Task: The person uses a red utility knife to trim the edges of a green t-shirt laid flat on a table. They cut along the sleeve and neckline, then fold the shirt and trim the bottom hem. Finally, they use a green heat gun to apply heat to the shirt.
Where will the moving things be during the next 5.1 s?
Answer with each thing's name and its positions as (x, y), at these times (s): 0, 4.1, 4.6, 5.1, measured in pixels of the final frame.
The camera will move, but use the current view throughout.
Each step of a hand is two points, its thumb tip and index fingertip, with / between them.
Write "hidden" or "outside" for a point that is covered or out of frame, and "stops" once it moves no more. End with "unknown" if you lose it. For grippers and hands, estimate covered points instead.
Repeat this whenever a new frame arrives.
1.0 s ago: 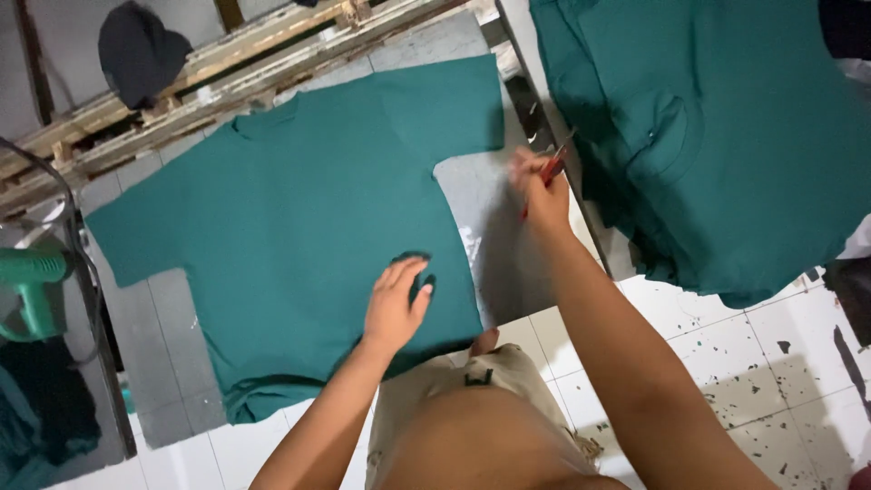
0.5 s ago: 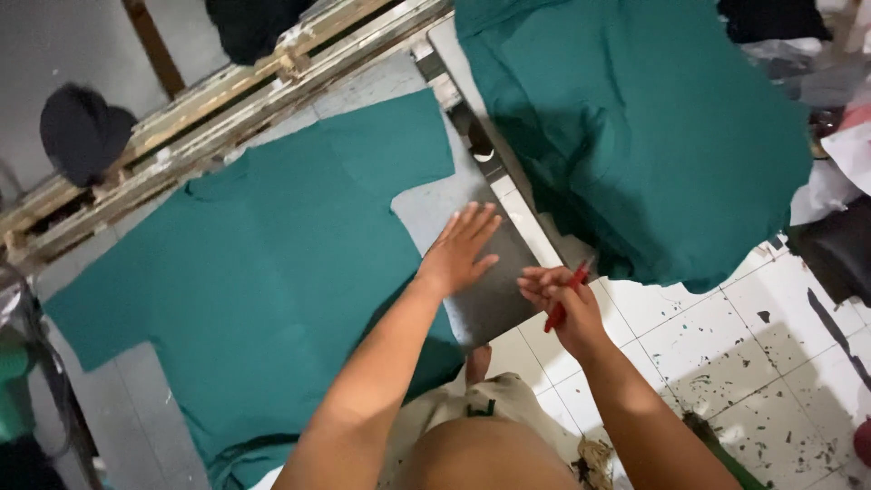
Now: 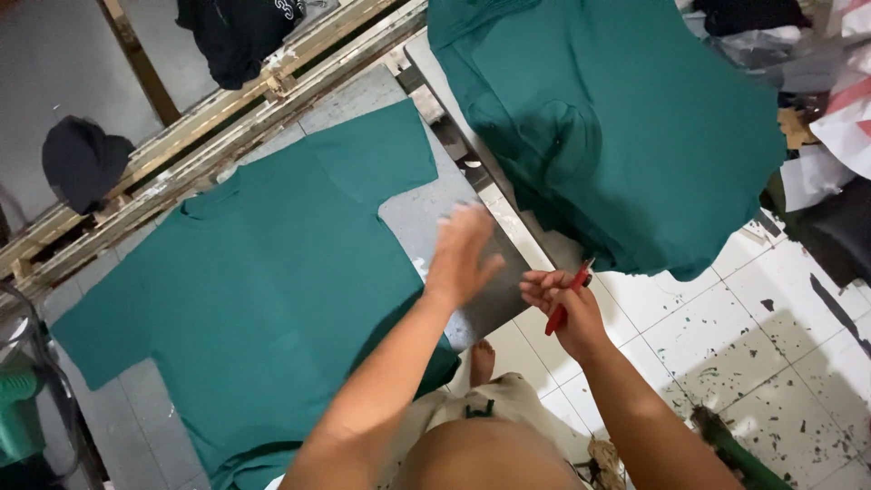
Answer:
red utility knife: (568, 299) (204, 143) stops
green t-shirt: (272, 316) (241, 325) (265, 345) (281, 316)
left hand: (499, 264)/(485, 222) (261, 486)/(265, 489) outside outside
right hand: (549, 293)/(545, 285) (404, 338)/(392, 302) (441, 373)/(440, 350) (458, 378)/(476, 380)

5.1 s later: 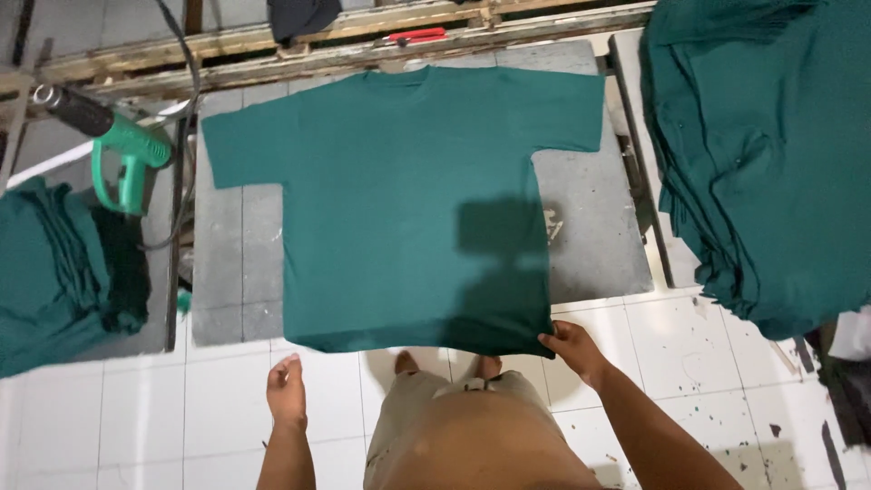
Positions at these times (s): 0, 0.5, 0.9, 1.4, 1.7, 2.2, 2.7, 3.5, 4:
green t-shirt: (412, 207) (404, 225) (402, 213) (414, 191) stops
left hand: (295, 358)/(293, 362) (306, 355)/(290, 372) (310, 346)/(297, 373) (335, 359)/(336, 362) (353, 376)/(352, 374) (400, 288)/(387, 263) (401, 291)/(378, 263) (146, 167)/(95, 152) (140, 152)/(133, 170)
right hand: (537, 334)/(554, 343) (542, 339)/(564, 361) (564, 351)/(564, 359) (468, 206)/(463, 181) (504, 125)/(532, 87) (544, 99)/(568, 54) (455, 194)/(441, 159) (452, 219)/(472, 186) (445, 253)/(467, 227)

